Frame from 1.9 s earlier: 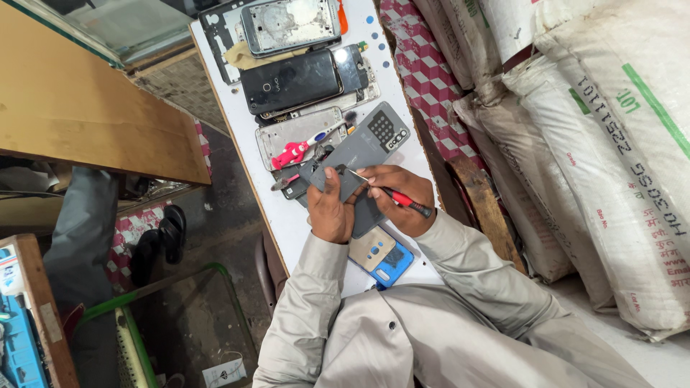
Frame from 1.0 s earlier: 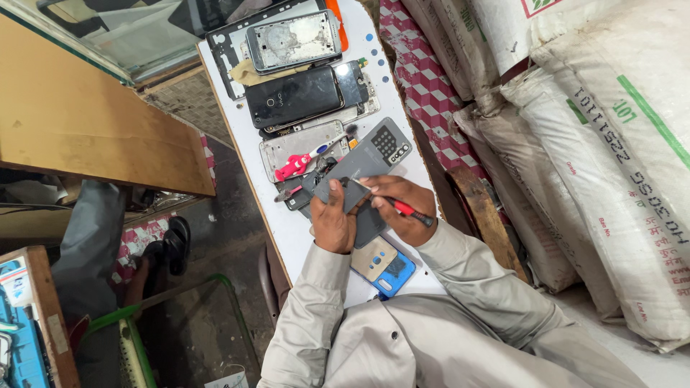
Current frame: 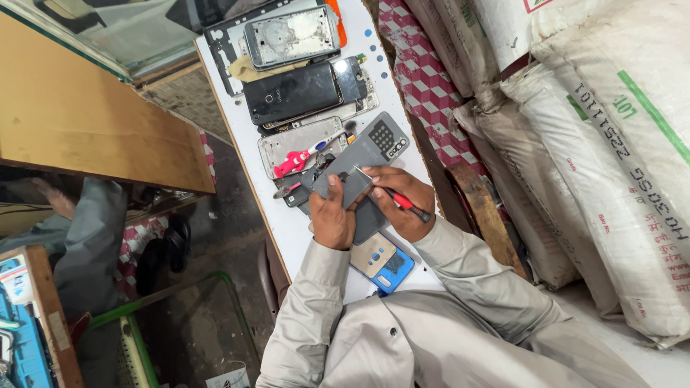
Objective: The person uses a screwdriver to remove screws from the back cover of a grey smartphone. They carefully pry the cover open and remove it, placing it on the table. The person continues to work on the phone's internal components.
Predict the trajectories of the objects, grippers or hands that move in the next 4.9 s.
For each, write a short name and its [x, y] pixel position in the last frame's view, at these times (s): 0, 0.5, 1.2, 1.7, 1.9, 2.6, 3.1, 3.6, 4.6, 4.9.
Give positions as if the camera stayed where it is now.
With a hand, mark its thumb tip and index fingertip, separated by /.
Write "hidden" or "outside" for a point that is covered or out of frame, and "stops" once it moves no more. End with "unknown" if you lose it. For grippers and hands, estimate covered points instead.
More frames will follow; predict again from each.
grey smartphone back cover: [360, 161] [363, 161] [362, 151] [358, 156] [357, 157] [362, 152] [373, 166] [390, 170] [373, 176] [373, 177]
red and black screwdriver: [398, 198] [399, 196] [394, 194] [391, 204] [398, 199] [414, 190] [438, 176] [443, 174] [426, 182] [427, 181]
left hand: [327, 177]/[344, 171] [348, 176]/[350, 171] [339, 169]/[349, 161] [341, 171]/[352, 155] [339, 172]/[351, 156] [353, 173]/[351, 155] [358, 174]/[354, 165] [367, 179]/[368, 171] [357, 186]/[323, 171] [342, 178]/[325, 174]
right hand: [377, 191]/[376, 182] [376, 189]/[372, 178] [373, 186]/[367, 169] [370, 196]/[365, 184] [376, 188]/[369, 176] [400, 179]/[397, 152] [410, 173]/[437, 142] [426, 167]/[434, 149] [410, 174]/[408, 171] [409, 175]/[407, 170]

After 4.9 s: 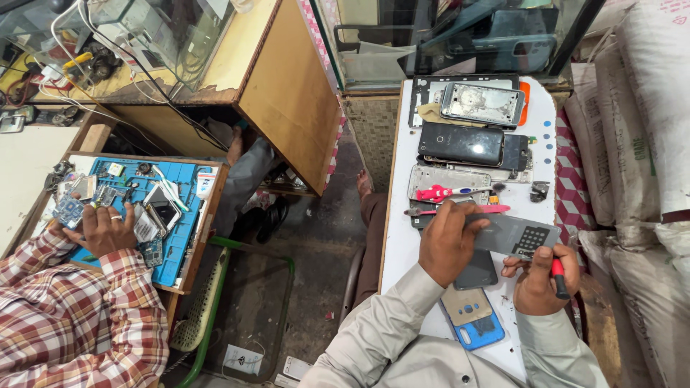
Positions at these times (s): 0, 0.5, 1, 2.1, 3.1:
grey smartphone back cover: [509, 235] [507, 239] [499, 236] [495, 240] [490, 236]
left hand: [485, 220]/[472, 210] [488, 225]/[467, 211] [485, 226]/[473, 209] [476, 215]/[459, 197] [366, 246]/[366, 235]

